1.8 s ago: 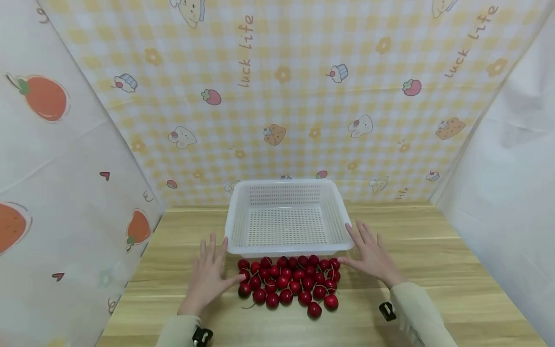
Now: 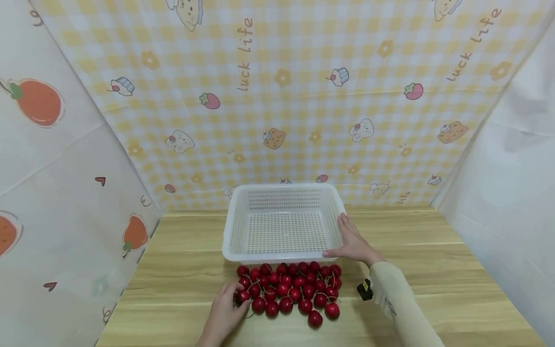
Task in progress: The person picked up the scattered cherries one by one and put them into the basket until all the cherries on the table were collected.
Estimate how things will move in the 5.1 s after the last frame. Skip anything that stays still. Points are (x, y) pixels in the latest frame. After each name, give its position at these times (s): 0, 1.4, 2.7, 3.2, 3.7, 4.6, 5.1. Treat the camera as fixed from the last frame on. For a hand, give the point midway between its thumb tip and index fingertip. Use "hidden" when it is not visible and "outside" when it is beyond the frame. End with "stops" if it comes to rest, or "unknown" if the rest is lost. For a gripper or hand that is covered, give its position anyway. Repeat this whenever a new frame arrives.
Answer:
dark red cherry: (242, 297) (262, 212) (265, 230) stops
left hand: (243, 298) (263, 213) (266, 208) (261, 232) (252, 290) (264, 310) (264, 305)

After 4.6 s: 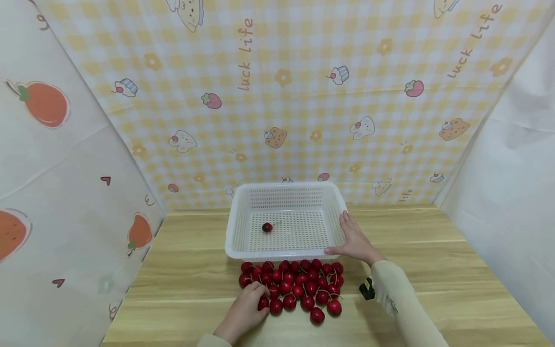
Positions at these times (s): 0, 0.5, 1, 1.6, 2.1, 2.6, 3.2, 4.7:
red cherry: (263, 303) (262, 298) (260, 274) (263, 206) (267, 193) (269, 203) (269, 211) (269, 211)
left hand: (266, 306) (266, 301) (263, 276) (266, 209) (270, 197) (267, 203) (268, 202) (281, 311)

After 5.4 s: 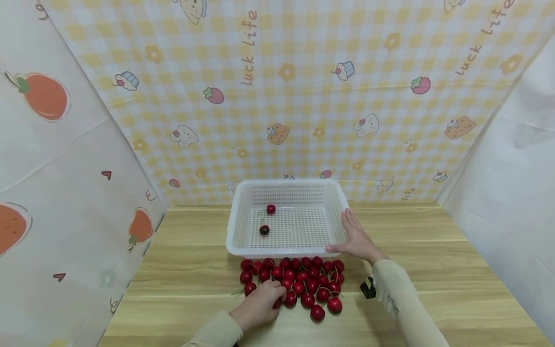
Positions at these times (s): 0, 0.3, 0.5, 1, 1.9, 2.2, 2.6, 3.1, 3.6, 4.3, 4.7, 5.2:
red cherry: (277, 302) (277, 299) (278, 295) (278, 274) (274, 190) (278, 188) (281, 197) (281, 214) stops
left hand: (278, 310) (278, 305) (279, 301) (281, 278) (278, 194) (279, 194) (280, 199) (281, 198) (275, 210) (255, 262) (253, 279) (249, 293)

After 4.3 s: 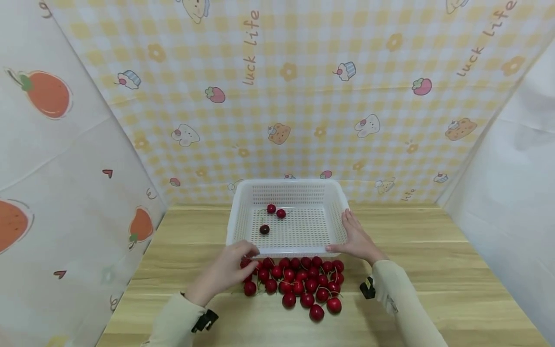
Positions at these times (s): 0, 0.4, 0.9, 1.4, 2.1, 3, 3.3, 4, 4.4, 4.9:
red cherry: (250, 288) (250, 288) (250, 287) (250, 288) (258, 272) (271, 193) (269, 193) (271, 202) (269, 219) (269, 219)
left hand: (255, 262) (253, 279) (249, 292) (250, 294) (262, 280) (270, 196) (267, 195) (268, 206) (270, 209) (261, 211)

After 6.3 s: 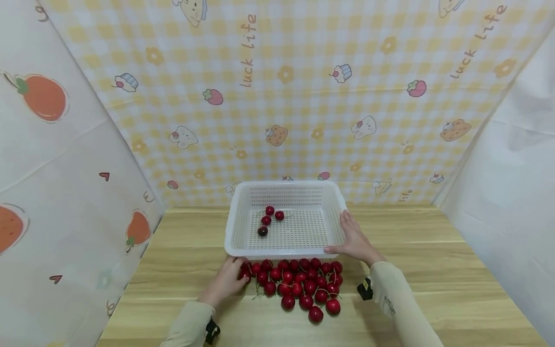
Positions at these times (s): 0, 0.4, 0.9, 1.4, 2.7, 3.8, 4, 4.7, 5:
red cherry: (245, 275) (244, 275) (240, 275) (245, 264) (257, 199) (262, 215) stops
left hand: (245, 272) (245, 277) (242, 278) (253, 267) (255, 198) (255, 219) (251, 246) (242, 278) (244, 272)

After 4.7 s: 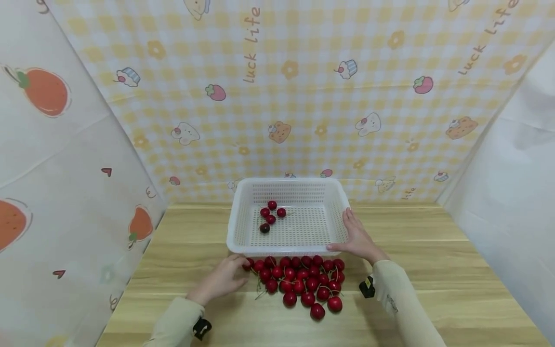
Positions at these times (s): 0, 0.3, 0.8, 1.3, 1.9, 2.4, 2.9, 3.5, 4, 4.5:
red cherry: (248, 264) (248, 266) (250, 267) (250, 267) (251, 270) (262, 226) (263, 189) (262, 193) (254, 205) hidden
left hand: (245, 275) (247, 269) (248, 270) (248, 269) (251, 274) (263, 231) (261, 192) (257, 195) (257, 194) (271, 197)

